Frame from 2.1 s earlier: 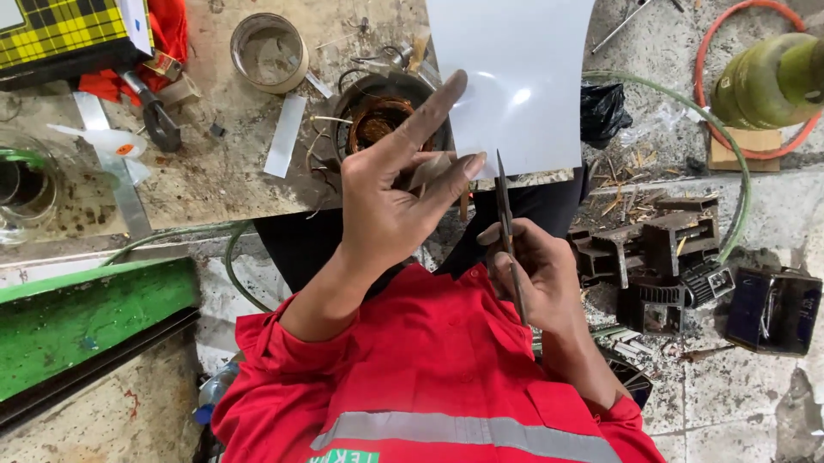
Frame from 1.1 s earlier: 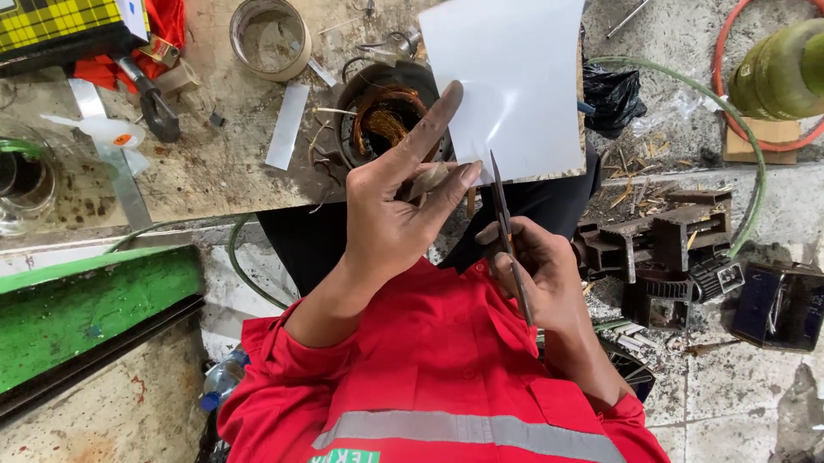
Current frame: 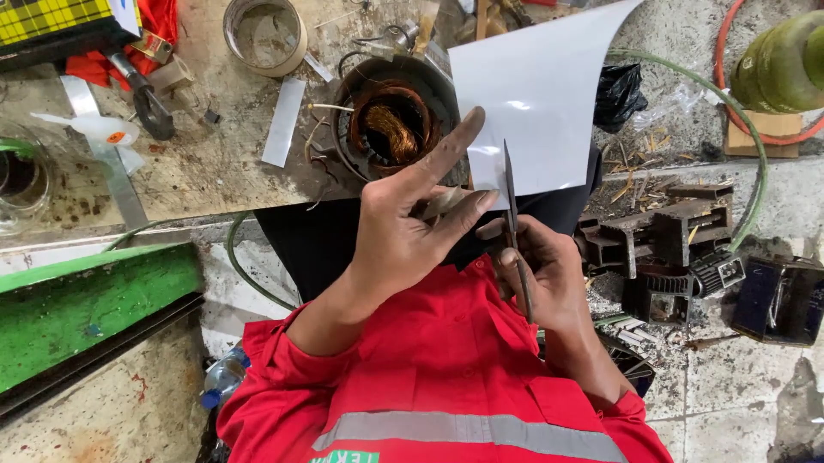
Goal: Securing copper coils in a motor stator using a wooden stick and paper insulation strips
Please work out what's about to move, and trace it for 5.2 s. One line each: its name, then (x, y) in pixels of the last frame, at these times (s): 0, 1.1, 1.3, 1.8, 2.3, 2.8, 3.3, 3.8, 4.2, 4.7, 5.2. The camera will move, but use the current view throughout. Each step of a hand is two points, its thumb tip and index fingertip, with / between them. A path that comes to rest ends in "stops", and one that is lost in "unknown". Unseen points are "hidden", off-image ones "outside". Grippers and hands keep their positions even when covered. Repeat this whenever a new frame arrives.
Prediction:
large metal scissors: (512, 221) (515, 222) (509, 217) (504, 198) (506, 175) (495, 171) (488, 168) (482, 184) (524, 163) (581, 118) (690, 208)
white insulation paper sheet: (530, 109) (531, 114) (525, 112) (525, 133) (526, 121) (511, 120) (504, 130) (489, 117) (489, 117) (489, 117) (564, 138)
white insulation paper strip: hidden hidden hidden hidden hidden hidden hidden (435, 157) (247, 84) (248, 94) (248, 94)
stained beige paper strip: (444, 202) (454, 238) (450, 237) (444, 250) (438, 263) (427, 263) (422, 271) hidden hidden hidden (494, 260)
left hand: (493, 199)/(471, 122) (486, 179)/(467, 114) (483, 177)/(460, 112) (483, 191)/(463, 125) (479, 202)/(465, 138) (468, 207)/(460, 143) (464, 218)/(457, 153) (439, 207)/(420, 146) (260, 104)/(229, 62) (223, 115)/(216, 96) (527, 196)/(523, 175)
right hand: (501, 248)/(483, 238) (502, 239)/(489, 234) (498, 237)/(493, 240) (491, 223)/(485, 221) (488, 207)/(481, 197) (475, 203)/(470, 190) (474, 199)/(466, 193) (475, 204)/(470, 206) (508, 187)/(510, 200) (537, 130)/(559, 140) (593, 190)/(653, 183)

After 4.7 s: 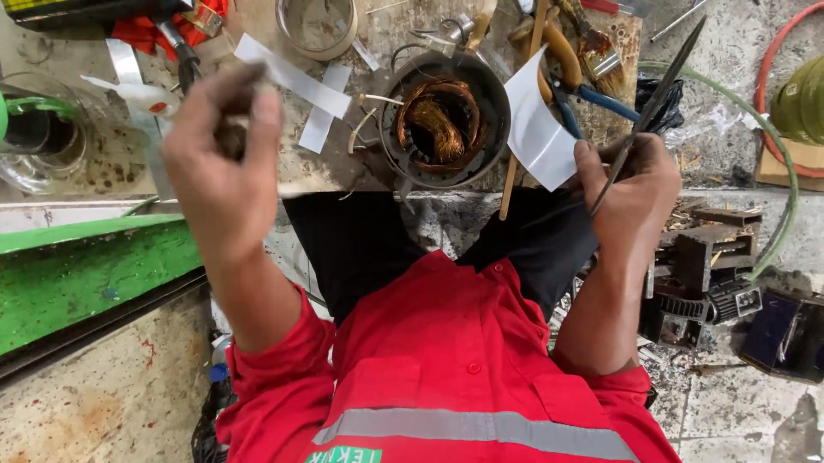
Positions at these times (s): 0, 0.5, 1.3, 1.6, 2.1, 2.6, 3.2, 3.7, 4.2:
large metal scissors: (633, 135) (743, 241) (566, 235) (561, 235) (554, 229) (559, 234) (557, 236) (559, 227) (552, 214)
white insulation paper sheet: (537, 126) (613, 154) (660, 130) (661, 132) (638, 110) (632, 129) (577, 134) (576, 142) (565, 142)
stained beige paper strip: hidden (535, 275) (545, 225) (542, 226) (535, 231) (532, 247) (519, 229) (515, 243) (500, 265)
left hand: (277, 102)/(271, 81) (577, 213)/(573, 190) (567, 162)/(554, 142) (562, 162)/(548, 144) (555, 165)/(544, 148) (556, 178)/(543, 165) (543, 163)/(536, 144) (550, 172)/(540, 160) (542, 194)/(532, 180)
right hand: (584, 143)/(605, 155) (640, 211)/(705, 210) (549, 256)/(532, 246) (544, 258)/(528, 246) (539, 253)/(526, 245) (547, 248)/(528, 238) (546, 258)/(522, 249) (544, 252)/(528, 238) (536, 238)/(527, 232)

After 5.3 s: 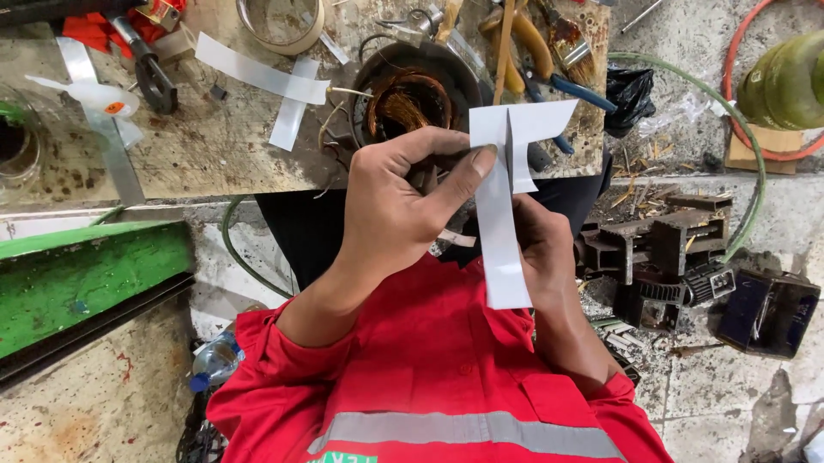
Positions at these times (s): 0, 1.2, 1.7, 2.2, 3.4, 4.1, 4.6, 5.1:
large metal scissors: (510, 174) outside (505, 89) (490, 233) (508, 230) (509, 224) (514, 220) (514, 219)
white insulation paper sheet: (525, 135) hidden hidden (446, 98) (496, 80) (499, 89) (508, 105) (508, 104)
white insulation paper strip: hidden (234, 59) (243, 63) (252, 67) stops
stained beige paper strip: (456, 238) (261, 150) (276, 130) (290, 111) stops
left hand: (489, 161)/(484, 153) (220, 44)/(185, 4) (265, 14)/outside (442, 128)/(387, 99) (496, 178)/(479, 110) (501, 192)/(487, 123) (495, 195)/(485, 134) (502, 194)/(479, 124)
right hand: (482, 236)/(483, 210) outside unknown

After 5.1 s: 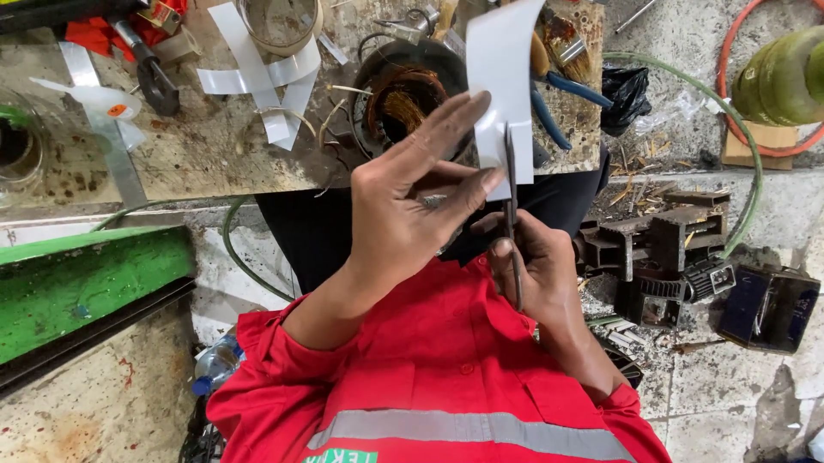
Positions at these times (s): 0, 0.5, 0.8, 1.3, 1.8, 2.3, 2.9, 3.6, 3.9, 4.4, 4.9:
large metal scissors: (511, 212) (511, 227) (512, 231) (520, 221) (518, 217) (517, 219) (518, 218) (510, 215) (513, 202) (515, 181) (508, 129)
white insulation paper sheet: (502, 96) (476, 87) (480, 96) (508, 124) (512, 126) (498, 128) (509, 141) (498, 153) (505, 166) (512, 151) (521, 138)
left hand: (499, 186)/(475, 116) (490, 174)/(451, 102) (491, 185)/(456, 113) (509, 208)/(491, 140) (508, 206)/(493, 141) (496, 169)/(481, 116) (500, 190)/(490, 132) (484, 163)/(475, 126) (494, 173)/(485, 130) (494, 155)/(488, 109) (491, 129)/(488, 78)
right hand: (498, 238)/(482, 237) (500, 250)/(479, 248) (504, 257)/(480, 253) (509, 245)/(493, 237) (503, 241)/(495, 236) (503, 243)/(479, 235) (505, 242)/(486, 233) (497, 250)/(482, 228) (498, 236)/(484, 226) (504, 215)/(501, 222) (489, 191)/(487, 186)

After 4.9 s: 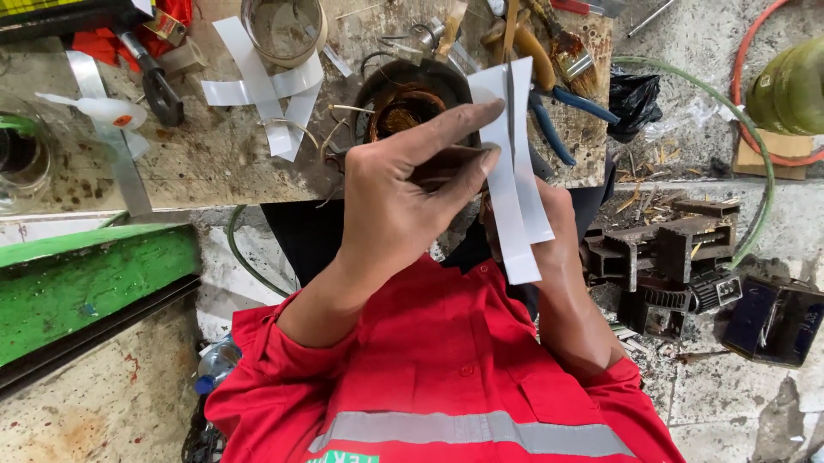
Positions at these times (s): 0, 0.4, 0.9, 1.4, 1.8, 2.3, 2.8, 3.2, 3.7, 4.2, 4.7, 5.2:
large metal scissors: (512, 148) (519, 127) (604, 138) (613, 142) (490, 227) (597, 215) (611, 195) (596, 161) (583, 188) (557, 196) (535, 209) (512, 198)
white insulation paper sheet: (525, 154) (531, 56) stops
white insulation paper strip: hidden (468, 139) (478, 139) (491, 236) (442, 135) (552, 267) (591, 191) (543, 151) (474, 160) (484, 141) (467, 190) (457, 175)
stained beige paper strip: (292, 123) (292, 123) (292, 123) (292, 123) (292, 123) (292, 123) (295, 124) (241, 149) (489, 212) (482, 190) (475, 191) (466, 195)
left hand: (492, 157)/(490, 108) (465, 130)/(439, 66) (430, 144)/(413, 124) (464, 215)/(466, 180) (431, 172)/(420, 138) (464, 243)/(468, 221) (275, 141)/(254, 111) (288, 173)/(283, 156) (472, 211)/(458, 195) (467, 186)/(458, 146) (447, 175)/(453, 166) (450, 171)/(442, 140)
right hand: (491, 209)/(490, 204) (507, 162)/(497, 183) (544, 214)/(530, 149) (559, 181)/(537, 148) (470, 262)/(464, 237) (506, 236)/(541, 205) (534, 208)/(554, 196) (522, 189)/(546, 155) (500, 222)/(506, 195) (487, 241)/(504, 222) (492, 235)/(503, 225) (477, 244)/(491, 217)

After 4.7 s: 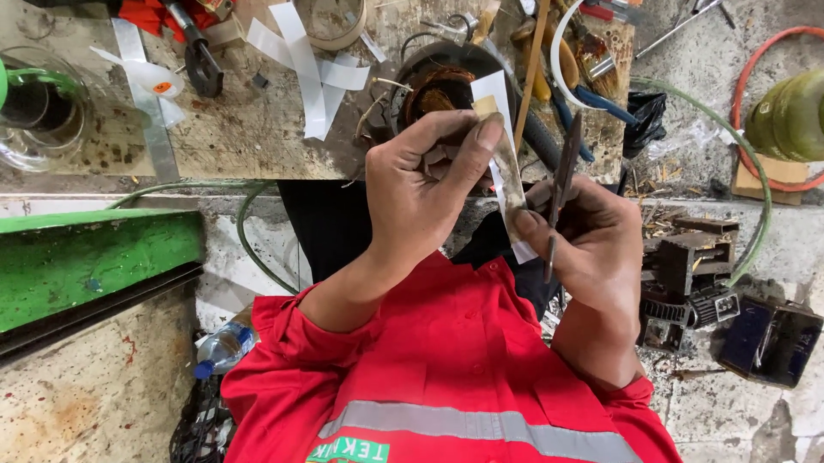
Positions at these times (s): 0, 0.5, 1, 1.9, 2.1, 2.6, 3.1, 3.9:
large metal scissors: (561, 190) (538, 181) (530, 182) (508, 192) (510, 203) (598, 222) (596, 221) (664, 191)
white insulation paper strip: (501, 165) (491, 151) (489, 148) (493, 136) (496, 127) (466, 234) (469, 236) (502, 251)
stained beige paper strip: (505, 170) (496, 173) (491, 168) (490, 175) (480, 196) (481, 241) (486, 239) (529, 241)
left hand: (493, 138)/(494, 135) (492, 138)/(485, 109) (492, 127)/(485, 106) (494, 130)/(488, 119) (496, 137)/(494, 125) (514, 191)/(511, 177) (522, 194)/(518, 184) (565, 199)/(563, 183)
right hand: (518, 214)/(528, 206) (501, 224)/(516, 199) (492, 226)/(511, 202) (478, 233)/(494, 207) (487, 232)/(501, 211) (599, 260)/(577, 239) (593, 257)/(583, 235) (626, 227)/(602, 210)

